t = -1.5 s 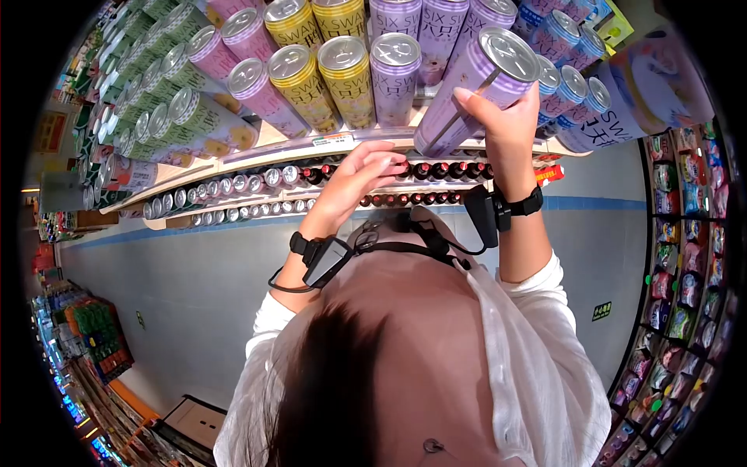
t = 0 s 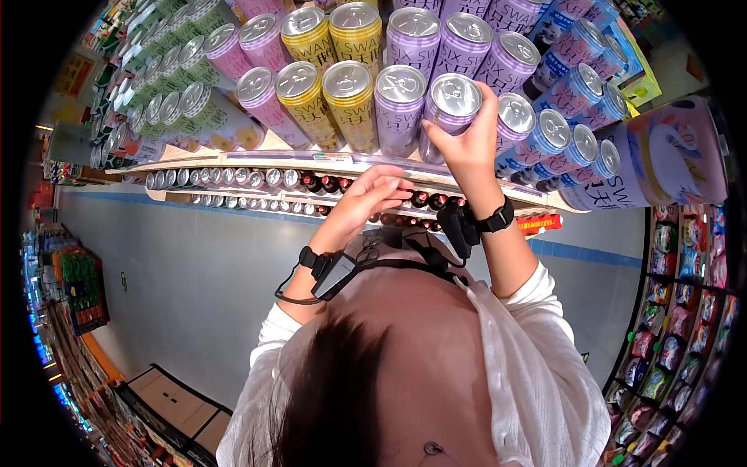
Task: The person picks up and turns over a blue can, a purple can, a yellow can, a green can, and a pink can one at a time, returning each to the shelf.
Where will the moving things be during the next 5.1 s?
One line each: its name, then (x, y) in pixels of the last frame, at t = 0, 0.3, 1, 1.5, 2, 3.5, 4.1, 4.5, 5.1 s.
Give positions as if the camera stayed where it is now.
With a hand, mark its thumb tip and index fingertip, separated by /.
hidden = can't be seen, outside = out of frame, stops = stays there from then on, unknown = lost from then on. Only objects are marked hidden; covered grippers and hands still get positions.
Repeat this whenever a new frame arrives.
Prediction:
tall purple can: (399, 110) (399, 110) (399, 110) (399, 110) (395, 116) (362, 237) (349, 251) (350, 253) (363, 253)
left hand: (392, 181)/(402, 173) (393, 182)/(402, 175) (396, 193)/(406, 184) (392, 194)/(401, 184) (386, 200)/(393, 189) (333, 250)/(360, 236) (336, 287)/(353, 254) (327, 301)/(343, 256) (341, 325)/(344, 272)
right hand: (428, 123)/(471, 83) (430, 124)/(469, 82) (439, 120)/(461, 80) (405, 116)/(432, 75) (385, 113)/(416, 80) (375, 179)/(348, 179) (354, 214)/(336, 206) (348, 237)/(338, 221) (345, 260)/(365, 233)

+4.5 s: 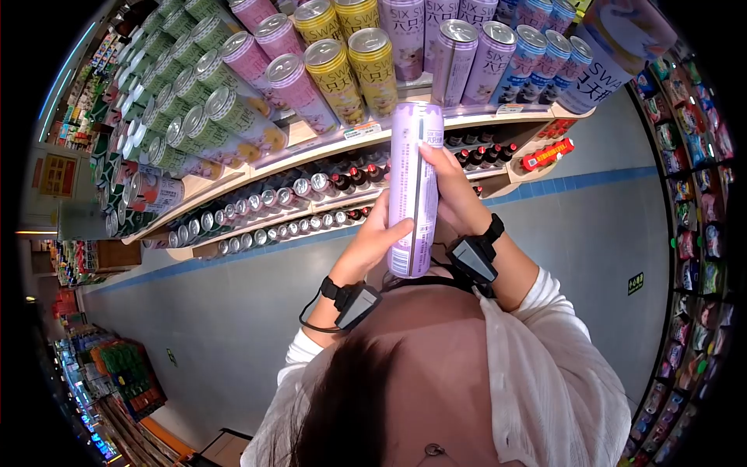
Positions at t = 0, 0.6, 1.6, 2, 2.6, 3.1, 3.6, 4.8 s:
tall purple can: (414, 189) (430, 186) (420, 202) (425, 216) (418, 202) (396, 197) (410, 75) (406, 39)
left hand: (415, 226)/(410, 191) (434, 249)/(418, 203) (426, 264)/(408, 219) (420, 284)/(418, 219) (422, 263)/(399, 206) (412, 246)/(387, 188) (385, 196)/(365, 159) (390, 168)/(384, 146)
right hand: (419, 144)/(401, 145) (427, 157)/(431, 141) (419, 175)/(415, 159) (445, 211)/(400, 174) (427, 201)/(417, 131) (384, 228)/(375, 152) (414, 57)/(439, 27) (390, 49)/(422, 21)

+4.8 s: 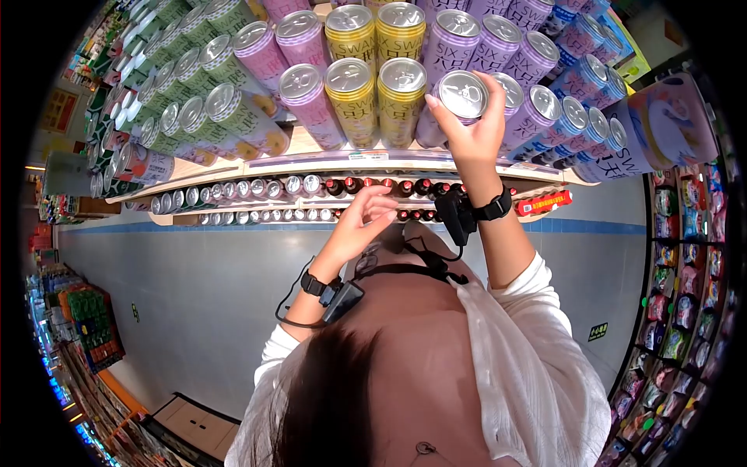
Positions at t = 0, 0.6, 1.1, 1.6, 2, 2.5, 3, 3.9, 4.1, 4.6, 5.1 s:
tall purple can: (453, 109) (447, 116) (437, 135) stops
tall yellow can: (400, 103) (400, 103) (400, 103) (400, 103) (393, 107) (413, 89) (417, 165) (391, 252) (398, 255) (419, 258) (424, 239)
left hand: (391, 217)/(390, 191) (397, 214)/(397, 190) (399, 211)/(397, 188) (401, 207)/(396, 184) (395, 214)/(389, 193) (382, 223)/(373, 196) (388, 275)/(364, 189) (380, 337)/(399, 275) (389, 342)/(403, 276) (391, 355)/(413, 292) (416, 325)/(408, 262)
right hand: (428, 102)/(473, 74) (426, 113)/(464, 87) (435, 95)/(455, 54) (403, 95)/(423, 62) (385, 106)/(405, 67) (402, 90)/(428, 32) (388, 154)/(441, 58) (421, 238)/(354, 227) (436, 253)/(362, 223) (490, 269)/(391, 228) (461, 226)/(435, 203)

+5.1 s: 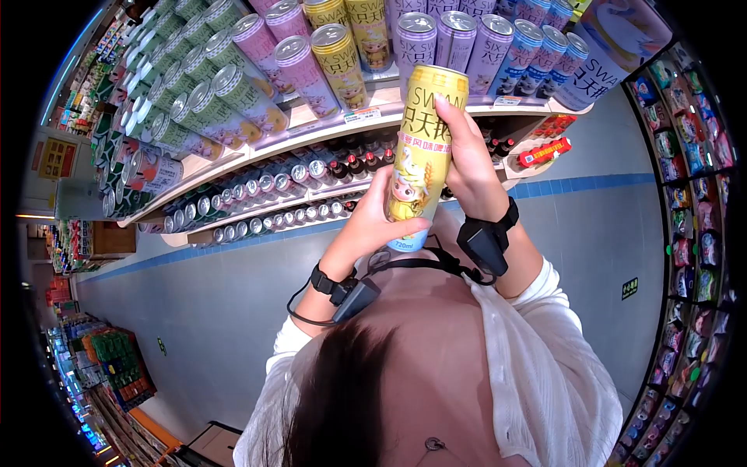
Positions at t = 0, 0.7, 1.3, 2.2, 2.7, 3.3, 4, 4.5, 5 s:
tall yellow can: (423, 158) (391, 174) (358, 178) (353, 170) (345, 185) (338, 177) (327, 165) (356, 97) (348, 51)
left hand: (430, 224)/(409, 167) (387, 241)/(400, 188) (352, 240)/(379, 192) (381, 227)/(361, 175) (366, 259)/(366, 185) (358, 236)/(334, 173) (377, 190)/(342, 124) (369, 145)/(330, 97) (341, 197)/(339, 177)
right hand: (440, 97)/(416, 96) (432, 93)/(373, 102) (405, 92)/(341, 107) (346, 159)/(349, 122) (349, 183)/(324, 141) (332, 197)/(334, 133) (343, 204)/(343, 129) (353, 111)/(382, 49) (340, 51)/(375, 9)

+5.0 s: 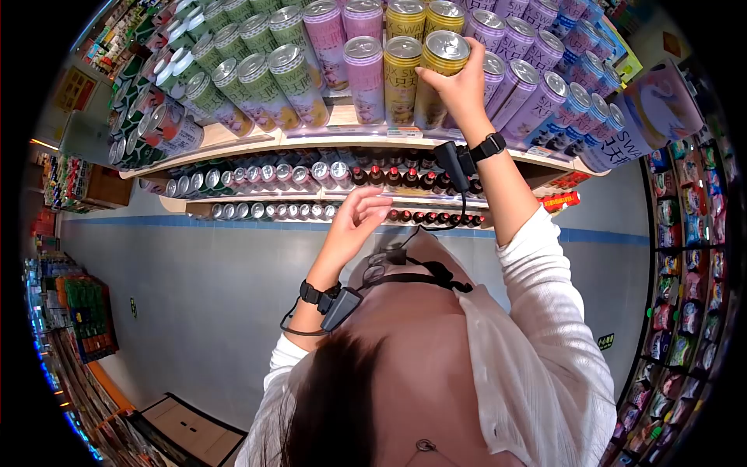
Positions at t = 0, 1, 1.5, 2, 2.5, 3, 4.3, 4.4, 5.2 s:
tall yellow can: (439, 77) (449, 66) (453, 60) stops
tall yellow can: (402, 79) (402, 79) (402, 79) (402, 79) (399, 79) (393, 83) (430, 166) (432, 173) (429, 178)
left hand: (383, 212)/(383, 191) (455, 76)/(444, 45) (450, 70)/(449, 44) (444, 68)/(445, 40) (400, 128)/(381, 103) (409, 119)/(380, 82) (414, 243)/(421, 182) (410, 258)/(429, 199) (420, 234)/(428, 196)
right hand: (419, 70)/(462, 40) (429, 73)/(457, 53) (452, 72)/(460, 44) (441, 79)/(449, 43) (388, 66)/(415, 42) (381, 91)/(399, 55) (444, 135)/(413, 110) (455, 138)/(412, 116) (452, 134)/(414, 136)

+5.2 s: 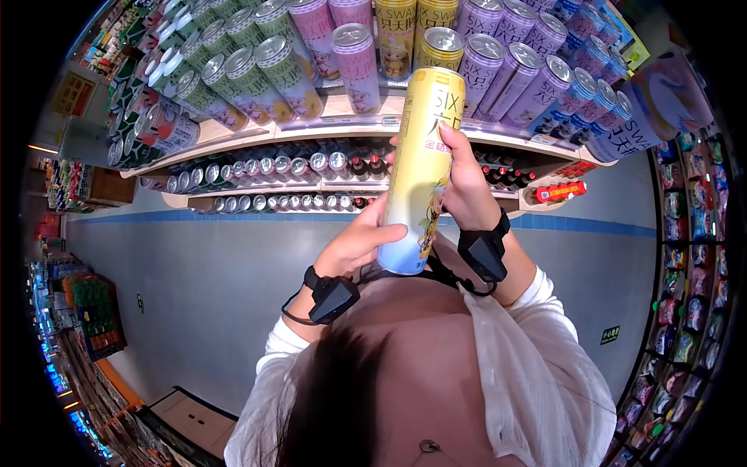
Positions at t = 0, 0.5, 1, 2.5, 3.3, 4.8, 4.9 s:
tall yellow can: (421, 170) (444, 133) (484, 101) (513, 73) (485, 84) (418, 35) (415, 38)
left hand: (409, 232)/(421, 189) (455, 194)/(429, 151) (477, 173)/(468, 133) (516, 156)/(485, 105) (521, 131)/(466, 35) (429, 36)/(390, 12) (423, 40)/(387, 14)
right hand: (443, 123)/(403, 126) (443, 116)/(435, 96) (508, 86)/(456, 69) (548, 80)/(489, 43) (493, 128)/(467, 56) (439, 24)/(433, 7) (423, 31)/(422, 17)

